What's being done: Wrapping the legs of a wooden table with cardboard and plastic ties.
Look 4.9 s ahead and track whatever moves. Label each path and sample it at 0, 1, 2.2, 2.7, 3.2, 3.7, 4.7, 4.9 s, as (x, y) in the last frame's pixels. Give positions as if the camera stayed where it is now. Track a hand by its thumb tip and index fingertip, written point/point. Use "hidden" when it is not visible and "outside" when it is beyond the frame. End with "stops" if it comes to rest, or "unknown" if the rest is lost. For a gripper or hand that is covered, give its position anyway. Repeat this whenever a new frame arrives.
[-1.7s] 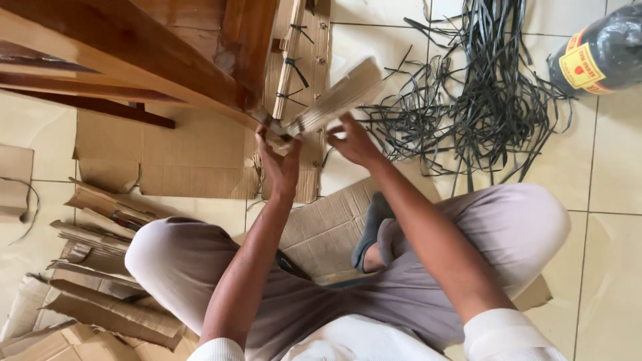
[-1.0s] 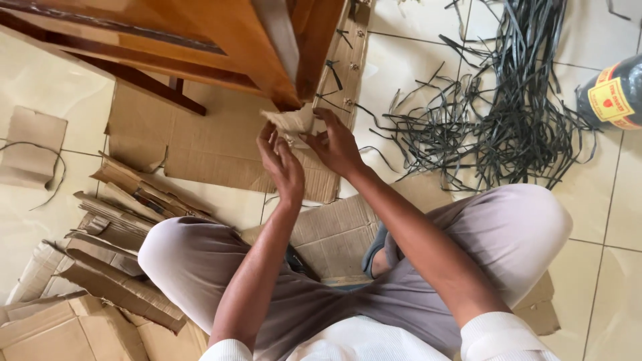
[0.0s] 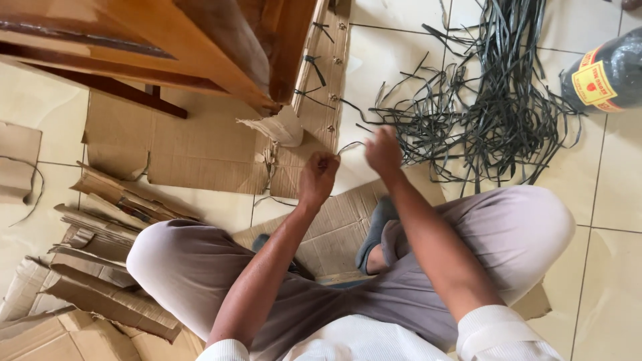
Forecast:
folded cardboard strip: (281, 126) (281, 126) (260, 117) (265, 113) (268, 123) (255, 125) stops
black plastic tie: hidden (336, 153) (287, 100) (285, 111) (257, 128) (231, 120) (259, 134) (264, 140)
left hand: (336, 159)/(333, 159) (328, 148)/(337, 148) (265, 138)/(230, 115) (250, 121)/(255, 103) (244, 104)/(259, 105) (223, 126)/(231, 120) (253, 141)/(255, 139) (260, 146)/(263, 142)
right hand: (365, 141)/(374, 133) (346, 150)/(340, 148) (296, 107)/(293, 102) (264, 129)/(267, 103) (260, 129)/(256, 111) (249, 127)/(249, 106) (276, 149)/(272, 147) (270, 156)/(270, 153)

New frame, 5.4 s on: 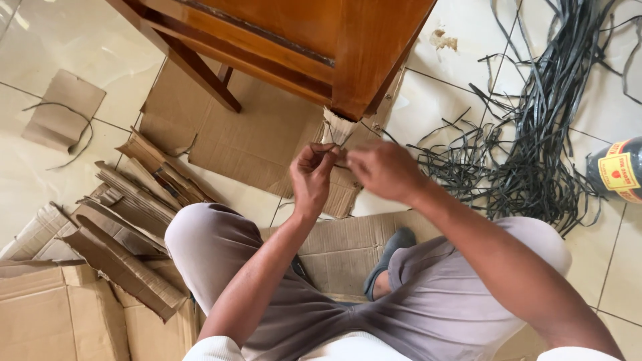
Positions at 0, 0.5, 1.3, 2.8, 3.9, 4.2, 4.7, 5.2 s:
black plastic tie: (334, 143) (335, 144) (332, 138) (343, 134) (341, 136) (343, 137) (341, 140) (338, 132)
left hand: (334, 151)/(335, 149) (335, 156)/(334, 154) (330, 140)/(331, 143) (338, 138)/(341, 136) (339, 149)/(343, 144) (340, 159)/(344, 142) (339, 152)/(338, 151) (321, 138)/(322, 141)
right hand: (348, 162)/(351, 162) (334, 139)/(334, 140) (340, 147)/(342, 154) (357, 146)/(355, 139) (354, 146)/(351, 136) (354, 150)/(353, 145) (362, 148)/(361, 141) (368, 130)/(370, 127)

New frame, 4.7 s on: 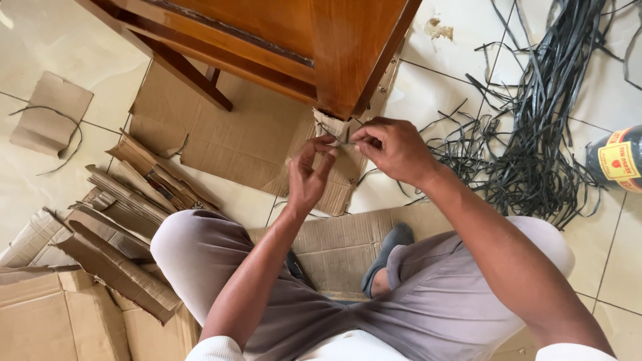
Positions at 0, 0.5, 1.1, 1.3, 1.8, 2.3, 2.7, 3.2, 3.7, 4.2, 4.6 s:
black plastic tie: (336, 139) (333, 131) (337, 130) (339, 131) (332, 132) (336, 135) (338, 134) (330, 127) (334, 132) stops
left hand: (334, 152)/(333, 151) (316, 137)/(316, 141) (321, 141)/(323, 139) (333, 153)/(334, 149) (332, 146)/(330, 141) (331, 145)/(333, 132) (331, 143)/(331, 136) (330, 144)/(329, 134) (324, 140)/(323, 132) (330, 143)/(331, 140) (324, 132)/(325, 134)
right hand: (357, 148)/(356, 140) (363, 129)/(365, 126) (369, 135)/(359, 129) (360, 143)/(349, 138) (346, 146)/(338, 135) (345, 144)/(343, 136) (347, 140)/(352, 135) (347, 145)/(341, 135) (342, 150)/(341, 142) (344, 149)/(343, 143) (353, 143)/(357, 139)

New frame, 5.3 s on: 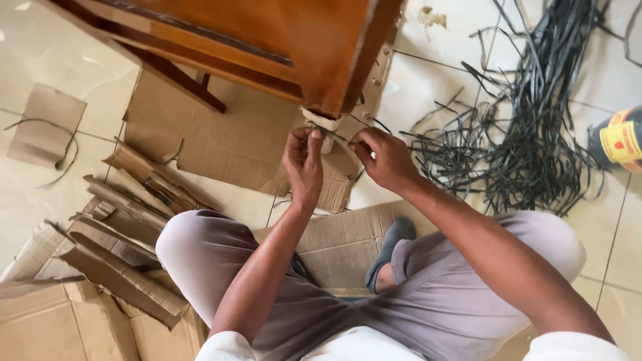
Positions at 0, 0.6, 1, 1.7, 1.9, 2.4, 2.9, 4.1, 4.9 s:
black plastic tie: hidden hidden (461, 158) (448, 124) (424, 115) (418, 126) (349, 149) (304, 117) (341, 147)
left hand: (316, 134)/(318, 135) (380, 175)/(376, 172) (387, 193)/(384, 185) (387, 177)/(385, 168) (391, 163)/(392, 141) (362, 156)/(366, 153) (348, 156)/(346, 153) (298, 117)/(300, 111) (312, 132)/(312, 134)
right hand: (354, 147)/(356, 143) (411, 168)/(411, 168) (449, 173)/(452, 167) (453, 130)/(453, 125) (442, 128)/(436, 123) (447, 119)/(440, 109) (354, 153)/(354, 146) (330, 101)/(330, 88) (334, 141)/(334, 147)

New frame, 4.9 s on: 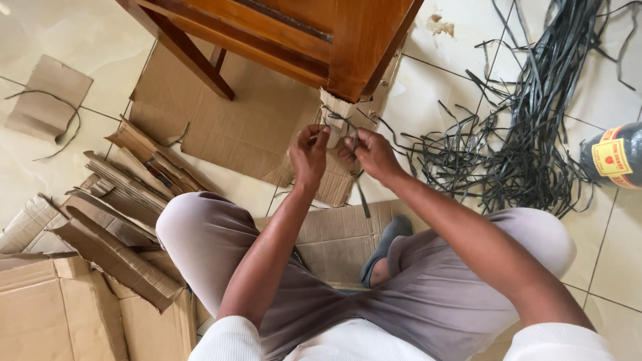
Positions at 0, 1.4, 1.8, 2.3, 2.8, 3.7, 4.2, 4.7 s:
black plastic tie: (352, 146) (341, 144) (343, 145) (338, 144) (337, 139) (338, 138) (340, 141) (339, 131)
left hand: (326, 130)/(326, 132) (347, 154)/(343, 152) (339, 151)/(338, 145) (337, 155)/(341, 150) (329, 138)/(332, 140) (330, 147)/(335, 136) (335, 150)/(333, 148) (321, 140)/(319, 139)
right hand: (346, 141)/(345, 146) (342, 142)/(344, 142) (342, 142)/(343, 143) (344, 146)/(342, 140) (347, 145)/(344, 139) (345, 145)/(344, 139) (352, 142)/(348, 138) (364, 130)/(366, 129)

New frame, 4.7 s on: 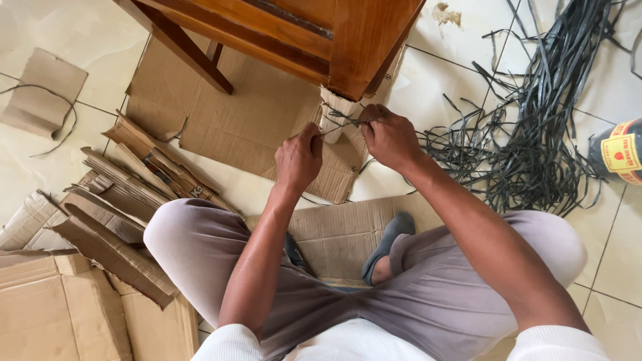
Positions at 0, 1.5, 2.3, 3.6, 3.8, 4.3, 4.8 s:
left hand: (319, 137)/(317, 135) (329, 141)/(333, 134) (334, 126)/(338, 134) (332, 132)/(335, 130) (332, 133)/(334, 130) (327, 127)/(328, 129) (321, 115)/(324, 116)
right hand: (363, 125)/(365, 124) (345, 135)/(339, 129) (346, 141)/(344, 134) (344, 139)/(341, 132) (343, 141)/(339, 135) (344, 139)/(343, 134) (353, 134)/(352, 131)

